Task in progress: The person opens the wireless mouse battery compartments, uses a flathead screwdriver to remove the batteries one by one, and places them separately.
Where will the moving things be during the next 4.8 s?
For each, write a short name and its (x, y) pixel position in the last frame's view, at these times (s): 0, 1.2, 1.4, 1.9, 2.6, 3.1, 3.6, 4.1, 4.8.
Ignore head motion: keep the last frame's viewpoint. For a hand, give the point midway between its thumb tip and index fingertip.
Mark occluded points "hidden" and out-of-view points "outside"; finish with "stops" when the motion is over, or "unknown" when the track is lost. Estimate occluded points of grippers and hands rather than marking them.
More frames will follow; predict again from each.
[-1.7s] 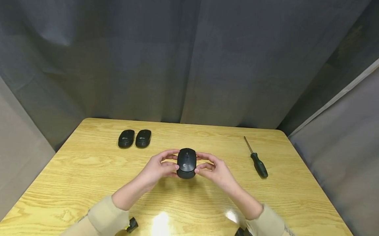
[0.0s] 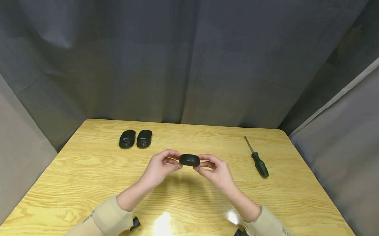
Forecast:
black wireless mouse: (189, 160) (189, 164) (189, 165) (189, 167) (189, 172) (190, 171) (186, 169) stops
black battery cover: hidden (193, 154) (194, 155) (199, 161) hidden hidden hidden hidden hidden
left hand: (187, 160) (189, 157) (190, 158) (191, 160) (191, 162) (193, 168) (189, 168) stops
right hand: (201, 163) (203, 158) (204, 159) (203, 162) (201, 166) (201, 166) (198, 164) (194, 166) (193, 165)

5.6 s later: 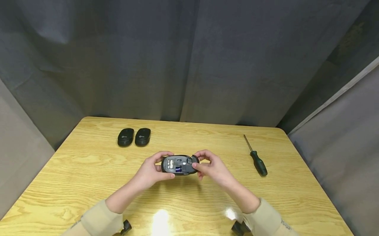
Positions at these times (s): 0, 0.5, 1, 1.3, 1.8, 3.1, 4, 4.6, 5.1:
black wireless mouse: (177, 165) (170, 165) (164, 164) (164, 164) (165, 165) (165, 164) (164, 161) stops
black battery cover: (193, 164) (197, 157) (195, 151) (194, 151) (191, 149) stops
left hand: (180, 164) (173, 164) (167, 164) (167, 163) (168, 164) (168, 163) (167, 160) stops
right hand: (198, 160) (204, 151) (203, 145) (201, 144) (198, 144) (197, 142) (210, 135) (231, 130) (246, 138)

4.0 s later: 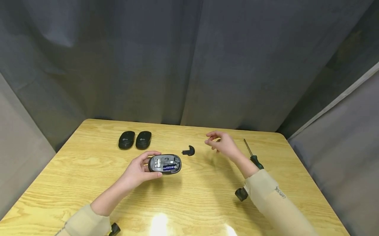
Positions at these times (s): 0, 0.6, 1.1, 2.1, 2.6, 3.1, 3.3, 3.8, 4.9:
right hand: (211, 138) (231, 134) (246, 142) (258, 161) (258, 161) (257, 160) (258, 160) (257, 158) (257, 155)

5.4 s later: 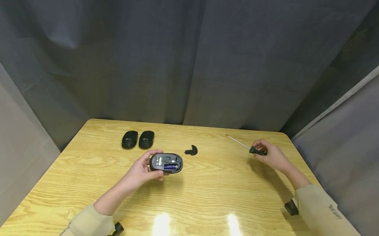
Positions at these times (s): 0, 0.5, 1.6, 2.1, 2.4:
green-handled flathead screwdriver: (253, 150) (251, 145) (244, 145) (236, 151) (231, 154)
right hand: (256, 150) (255, 146) (249, 146) (241, 152) (236, 156)

